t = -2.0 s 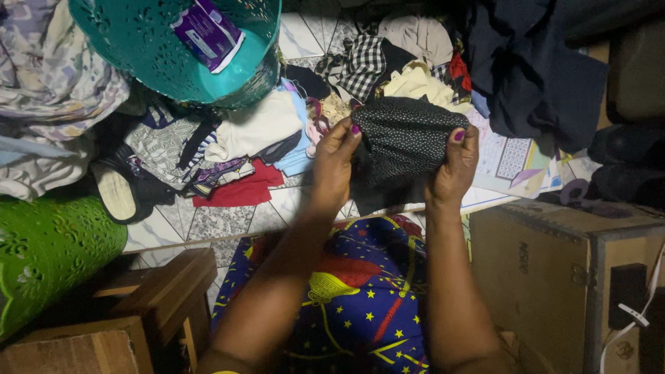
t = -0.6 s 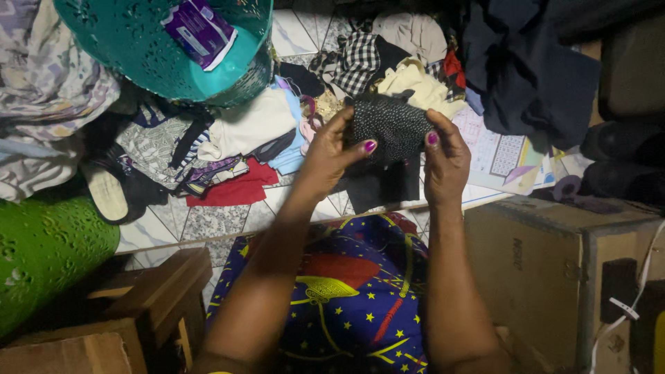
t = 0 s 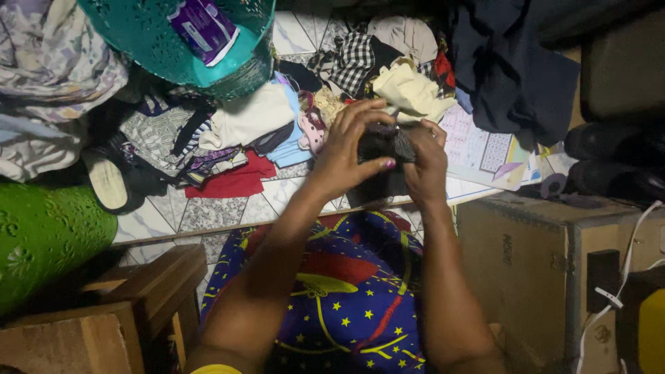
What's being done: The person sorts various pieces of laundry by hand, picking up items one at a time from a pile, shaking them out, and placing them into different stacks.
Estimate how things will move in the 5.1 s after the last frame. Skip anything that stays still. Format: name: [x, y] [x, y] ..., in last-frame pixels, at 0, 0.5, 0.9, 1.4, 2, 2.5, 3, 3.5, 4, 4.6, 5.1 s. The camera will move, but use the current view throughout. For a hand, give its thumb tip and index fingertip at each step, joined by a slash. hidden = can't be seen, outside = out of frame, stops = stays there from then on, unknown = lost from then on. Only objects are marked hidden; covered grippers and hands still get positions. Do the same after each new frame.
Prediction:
black polka-dot cloth: [395, 143] [421, 149] [400, 118] [399, 116] [400, 116] [412, 118] [438, 128] [407, 166] [429, 145] [433, 150] [435, 142]
left hand: [386, 163]/[385, 123] [357, 160]/[360, 140] [350, 128]/[344, 100] [354, 126]/[355, 126] [336, 157]/[339, 153] [345, 159]/[334, 163] [362, 149]/[348, 147] [386, 154]/[400, 128] [362, 153]/[377, 140] [391, 187]/[386, 167] [372, 145]/[359, 157]
right hand: [403, 153]/[398, 133] [472, 135]/[477, 125] [463, 119]/[484, 107] [376, 155]/[389, 117] [429, 132]/[453, 109] [452, 121]/[465, 117] [477, 125]/[489, 121] [444, 170]/[440, 157] [471, 130]/[474, 120] [474, 135]/[474, 129] [492, 122]/[492, 117]

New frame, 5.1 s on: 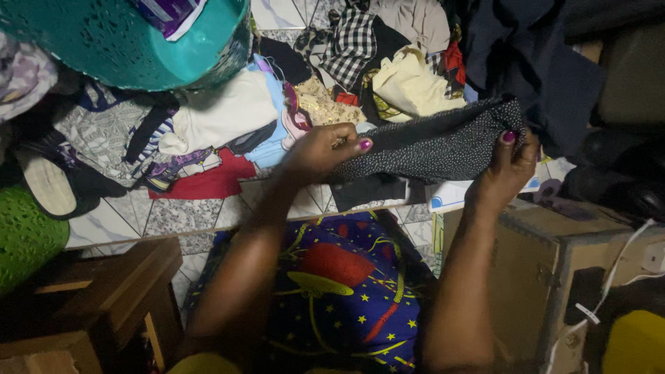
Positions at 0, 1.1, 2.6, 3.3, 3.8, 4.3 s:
black polka-dot cloth: [436, 148] [391, 115] [411, 119] [333, 114] [334, 118] [216, 111]
left hand: [363, 146]/[348, 156] [318, 159]/[316, 149] [372, 161]/[373, 143] [299, 145]/[313, 111] [288, 117]/[290, 89] [172, 143]/[157, 123]
right hand: [506, 131]/[506, 123] [381, 145]/[401, 104] [427, 132]/[446, 117] [350, 152]/[355, 136] [377, 130]/[376, 100] [290, 112]/[295, 84]

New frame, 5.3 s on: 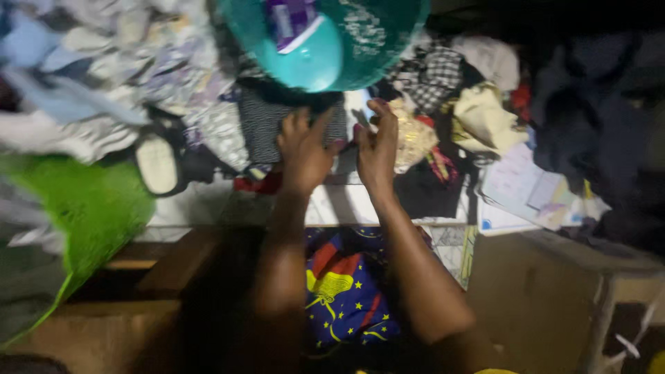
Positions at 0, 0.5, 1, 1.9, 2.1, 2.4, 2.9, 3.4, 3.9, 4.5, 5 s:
black polka-dot cloth: [286, 125] [303, 129] stops
cream cloth: [488, 119] [498, 126] [526, 149] [505, 165] [518, 155] [572, 141] [466, 137] [502, 151] [487, 151] [448, 116] [470, 142]
left hand: [338, 146]/[330, 110] [411, 143]/[413, 134] [453, 152]/[438, 150] [472, 169]/[470, 160] [429, 146]/[427, 148] [453, 159]/[445, 133] [440, 132]/[450, 113] [487, 194]/[472, 151] [465, 151]/[464, 151] [410, 109]/[413, 80] [466, 163]/[459, 164]
right hand: [358, 128]/[371, 103] [485, 154]/[502, 144] [542, 162]/[537, 140] [540, 152]/[521, 131] [558, 162]/[582, 140] [523, 162]/[531, 139] [504, 160]/[514, 126] [541, 162]/[527, 143] [493, 172]/[506, 136] [511, 156]/[517, 143] [507, 159]/[502, 139]

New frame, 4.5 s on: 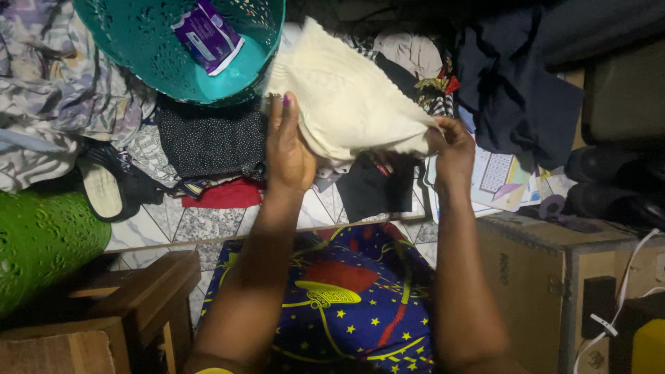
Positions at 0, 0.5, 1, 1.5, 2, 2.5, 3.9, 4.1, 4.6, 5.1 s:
cream cloth: [343, 104] [367, 124] [381, 123] [385, 126] [431, 122] [392, 107] [352, 133] [346, 136] [243, 128] [195, 137]
left hand: [285, 101]/[294, 75] [372, 145]/[368, 148] [372, 135]/[375, 128] [369, 148]/[348, 89] [330, 124]/[323, 96] [343, 125]/[360, 120] [304, 120]/[329, 112] [324, 135]/[336, 130] [237, 131]/[222, 119] [183, 138]/[198, 134]
right hand: [430, 134]/[433, 120] [409, 135]/[406, 118] [412, 152]/[424, 121] [397, 157]/[395, 138] [449, 126]/[454, 103] [383, 134]/[388, 116] [379, 132]/[384, 105] [360, 130]/[358, 110] [272, 112]/[278, 90] [249, 144]/[253, 112]

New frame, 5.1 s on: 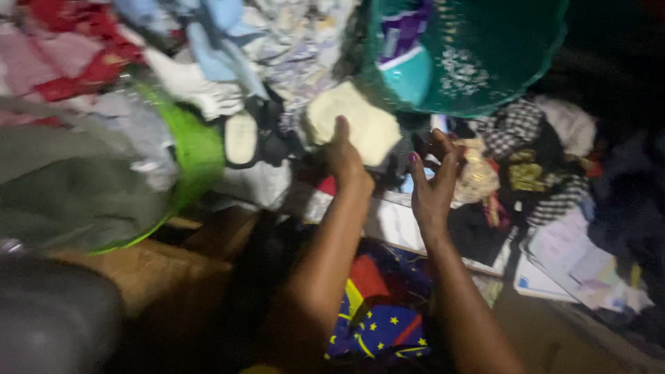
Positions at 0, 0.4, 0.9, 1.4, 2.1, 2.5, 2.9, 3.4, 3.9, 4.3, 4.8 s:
cream cloth: [351, 123] [360, 113] [369, 131] stops
black and gingham garment: [525, 135] [525, 135] [525, 135] [525, 135] [525, 135] [525, 135] [565, 184] [514, 208] [552, 198] [522, 195] [629, 225]
red, yellow and black print fabric strip: [587, 166] [587, 166] [587, 166] [587, 166] [624, 185] outside outside stops
black, yellow and red print fabric scrap: [525, 173] [525, 173] [525, 173] [525, 173] [549, 194] [580, 202] [598, 198] [554, 187] [612, 229] outside outside
left hand: [342, 119]/[346, 118] [359, 120]/[311, 122] [514, 210]/[529, 196] [462, 204]/[462, 205] [468, 200]/[469, 199] [492, 191]/[489, 187] [502, 198]/[500, 194] [491, 188]/[487, 184] [548, 238]/[551, 205] [512, 165]/[513, 156] [573, 291]/[564, 279]
right hand: [411, 156]/[434, 130] [503, 179]/[531, 161] [502, 207]/[528, 192] [500, 199]/[526, 176] [519, 198]/[519, 194] [647, 243]/[654, 230] [555, 216]/[564, 204] [495, 264]/[472, 238] [582, 230]/[563, 213] outside [596, 226]/[585, 205]

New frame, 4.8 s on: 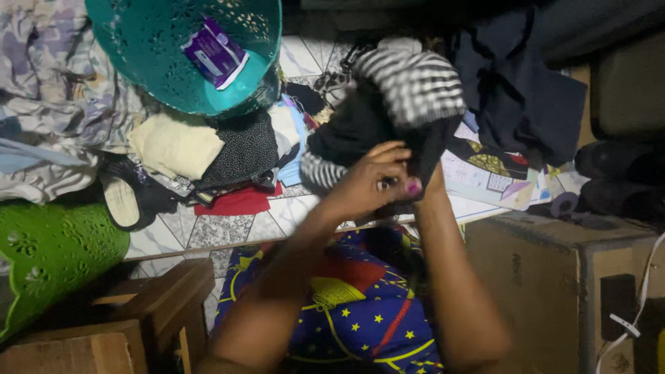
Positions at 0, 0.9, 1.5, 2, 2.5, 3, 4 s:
black and gingham garment: [390, 114] [360, 109] [339, 107] [348, 122] [339, 132] [371, 114] [332, 131]
left hand: [410, 188]/[402, 182] [305, 113]/[317, 125] [350, 132]/[345, 86] [307, 124]/[296, 82] [315, 123]/[308, 83] [351, 141]/[358, 125] [348, 126]/[352, 109]
right hand: [409, 125]/[401, 112] [450, 110]/[449, 96] [348, 164]/[351, 142] [337, 181]/[337, 149] [388, 133]/[376, 119] [426, 114]/[399, 102] [344, 210]/[347, 207]

